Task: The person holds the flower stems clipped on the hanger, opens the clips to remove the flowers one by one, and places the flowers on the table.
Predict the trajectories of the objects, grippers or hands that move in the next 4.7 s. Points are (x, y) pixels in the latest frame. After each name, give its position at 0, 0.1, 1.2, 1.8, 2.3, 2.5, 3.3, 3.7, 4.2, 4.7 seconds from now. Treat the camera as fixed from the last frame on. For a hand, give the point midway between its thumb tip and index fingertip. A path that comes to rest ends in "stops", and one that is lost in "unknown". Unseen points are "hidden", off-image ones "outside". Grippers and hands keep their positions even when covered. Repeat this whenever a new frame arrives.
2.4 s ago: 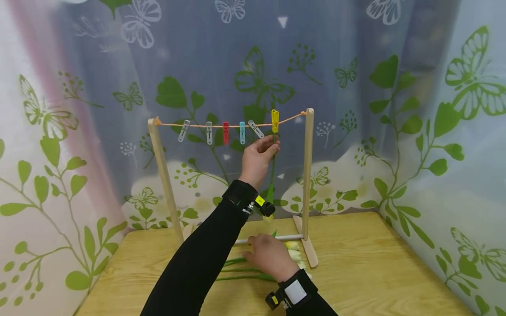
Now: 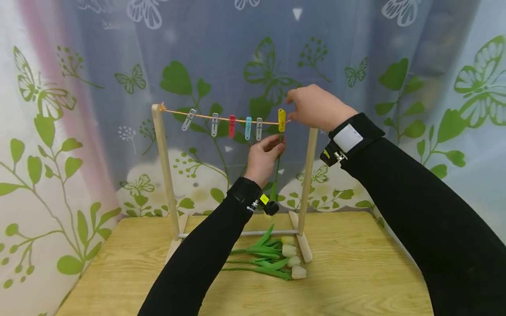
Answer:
yellow tulip with green stem: (276, 176) (276, 176) (277, 178) (277, 178) (278, 180) (277, 180) (274, 183) (274, 184) (267, 185) (265, 185)
left hand: (282, 140) (282, 141) (283, 143) (283, 143) (284, 146) (283, 147) (279, 151) (278, 152) (272, 150) (270, 150)
right hand: (285, 114) (284, 113) (279, 119) (280, 121) (281, 120) (281, 120) (278, 120) (274, 122) (276, 137) (274, 160)

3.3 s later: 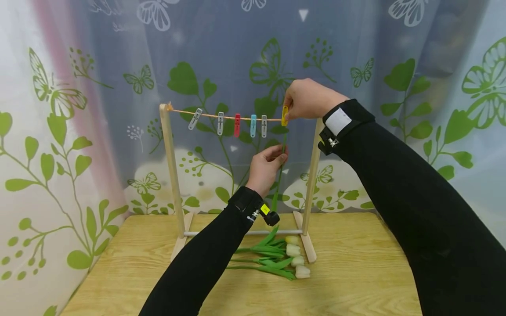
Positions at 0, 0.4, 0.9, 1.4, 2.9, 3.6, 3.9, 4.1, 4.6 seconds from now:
yellow tulip with green stem: (279, 183) (279, 184) (272, 184) (270, 184) (266, 183) (268, 184) (268, 185) (265, 184) (261, 187)
left hand: (284, 151) (283, 151) (278, 150) (275, 150) (267, 150) (254, 153) (247, 159) (241, 163) (232, 174)
right hand: (283, 120) (279, 122) (282, 137) (279, 160) (259, 200) (270, 195) stops

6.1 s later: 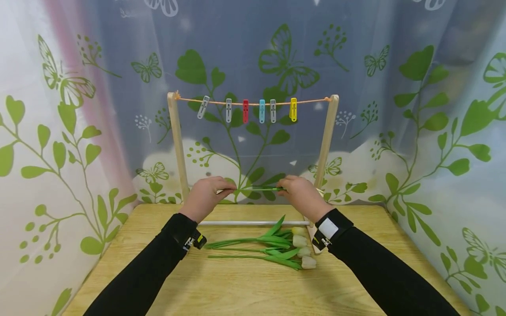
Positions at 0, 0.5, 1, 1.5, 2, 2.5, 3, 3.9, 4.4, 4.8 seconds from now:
yellow tulip with green stem: (266, 189) (265, 192) (264, 195) (263, 198) (263, 203) (263, 206) (262, 211) (261, 220) (262, 226) (261, 229)
left hand: (236, 190) (235, 193) (234, 196) (234, 200) (234, 203) (233, 208) (232, 213) (232, 222) (233, 226) (233, 228)
right hand: (276, 191) (274, 193) (274, 196) (273, 198) (272, 201) (271, 206) (269, 211) (269, 220) (270, 224) (269, 227)

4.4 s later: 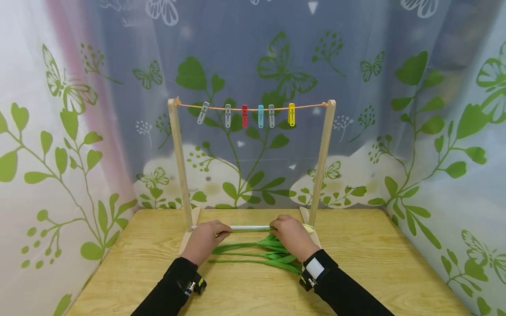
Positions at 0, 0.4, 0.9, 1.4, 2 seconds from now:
yellow tulip with green stem: (262, 230) (261, 233) (262, 235) (262, 238) (261, 242)
left hand: (232, 230) (233, 232) (233, 234) (233, 238) (233, 241)
right hand: (270, 228) (269, 231) (270, 233) (270, 235) (269, 239)

